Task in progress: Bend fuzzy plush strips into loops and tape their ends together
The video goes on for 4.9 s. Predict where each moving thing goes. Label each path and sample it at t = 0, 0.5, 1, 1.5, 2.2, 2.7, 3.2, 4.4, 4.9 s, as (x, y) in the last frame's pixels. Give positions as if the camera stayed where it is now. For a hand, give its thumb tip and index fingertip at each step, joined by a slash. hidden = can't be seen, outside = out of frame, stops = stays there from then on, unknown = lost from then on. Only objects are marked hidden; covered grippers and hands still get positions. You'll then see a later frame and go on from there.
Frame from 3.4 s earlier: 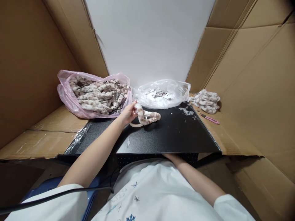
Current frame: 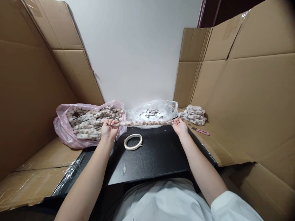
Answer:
left hand: (107, 119)/(107, 124) (108, 119)/(111, 120) (109, 120)/(113, 118) (112, 121)/(114, 122) (107, 120)/(106, 126) (105, 120)/(104, 126) (109, 120)/(110, 125) (100, 123)/(101, 128) (100, 118)/(99, 128)
right hand: (178, 118)/(180, 119) (182, 117)/(181, 118) (182, 117)/(182, 119) (182, 118)/(182, 119) (182, 116)/(182, 118) (183, 116)/(184, 118) (184, 116)/(184, 118) (186, 116)/(187, 119) (187, 115)/(188, 119)

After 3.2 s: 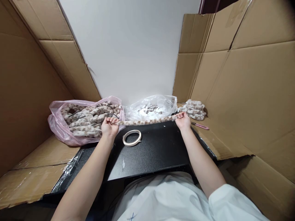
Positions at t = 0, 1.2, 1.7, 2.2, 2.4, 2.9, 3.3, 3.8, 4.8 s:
white and brown fuzzy plush strip: (146, 122) (144, 120) (144, 119) (147, 124) (151, 130) (152, 129) (150, 123) (149, 120) (147, 118)
left hand: (106, 117)/(107, 122) (97, 120)/(98, 125) (96, 115)/(96, 125) (109, 116)/(106, 120) (124, 123)/(119, 119) (127, 140)/(130, 132) (126, 127)/(125, 125) (121, 120)/(120, 119) (115, 116)/(115, 117)

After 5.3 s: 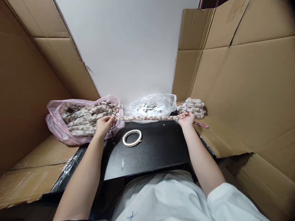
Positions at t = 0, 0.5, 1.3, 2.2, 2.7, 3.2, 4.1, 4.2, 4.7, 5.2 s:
white and brown fuzzy plush strip: (147, 118) (147, 118) (149, 134) (157, 138) (153, 136) (153, 136) (157, 138) stops
left hand: (116, 117)/(116, 119) (114, 116)/(114, 118) (123, 114)/(121, 118) (142, 125)/(138, 132) (140, 125)/(135, 131) (138, 120)/(138, 126) (138, 122)/(135, 129) (138, 122)/(135, 129) (138, 123)/(134, 130) (140, 123)/(136, 126)

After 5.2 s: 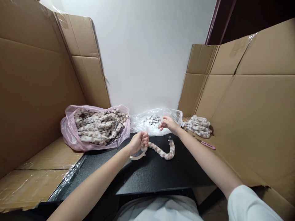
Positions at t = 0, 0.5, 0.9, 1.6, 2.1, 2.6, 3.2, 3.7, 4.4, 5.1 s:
small white and dark clip: (161, 127) (157, 136) (161, 137) (156, 139) (156, 138) (155, 137) (156, 139) hidden hidden hidden
left hand: (147, 135)/(143, 138) (153, 137)/(150, 137) (154, 141)/(153, 141) (152, 140)/(150, 140) (151, 138)/(150, 140) (155, 140)/(151, 141) (154, 139)/(153, 140) (155, 140)/(153, 140) (154, 141)/(153, 139) (155, 140)/(152, 146)
right hand: (159, 122)/(161, 121) (159, 132)/(157, 134) (160, 134)/(167, 139) (157, 139)/(156, 138) (157, 137)/(157, 137) (158, 137)/(156, 137) (157, 137)/(155, 136) (154, 141)/(154, 140) (155, 139)/(154, 138) (157, 137)/(156, 137)

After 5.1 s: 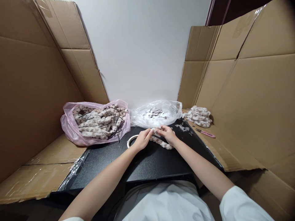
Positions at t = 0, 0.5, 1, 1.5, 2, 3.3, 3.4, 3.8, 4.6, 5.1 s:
white and brown fuzzy plush strip: (162, 143) (162, 144) (161, 148) (158, 148) (158, 150) (158, 149) (158, 149) (157, 150) (158, 150) (158, 153)
white tape roll: (135, 142) (135, 142) (135, 142) (135, 142) (135, 142) (137, 143) (138, 142) (137, 136) stops
left hand: (154, 132)/(152, 138) (156, 133)/(155, 139) (156, 132)/(158, 136) (155, 130)/(152, 140) (155, 135)/(152, 141) (139, 153)/(141, 145) (138, 152)/(141, 146) (144, 138)/(142, 139) (159, 137)/(155, 136) (158, 133)/(155, 141)
right hand: (156, 129)/(156, 129) (157, 128)/(159, 129) (156, 130)/(156, 129) (155, 135)/(149, 130) (155, 137)/(150, 135) (161, 134)/(155, 133) (161, 134)/(155, 133) (161, 134)/(155, 133) (158, 135)/(154, 135) (156, 136)/(153, 135)

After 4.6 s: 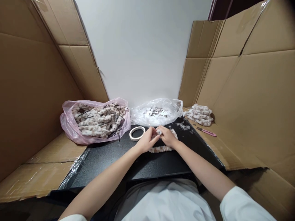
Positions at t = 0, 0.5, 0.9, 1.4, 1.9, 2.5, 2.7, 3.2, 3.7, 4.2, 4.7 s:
left hand: (160, 135)/(156, 135) (159, 132)/(156, 140) (156, 131)/(157, 136) (154, 131)/(156, 136) (159, 134)/(154, 139) (156, 130)/(152, 134) (156, 131)/(151, 134) (157, 133)/(152, 134) (154, 131)/(156, 137) (157, 133)/(152, 142) (156, 131)/(150, 141)

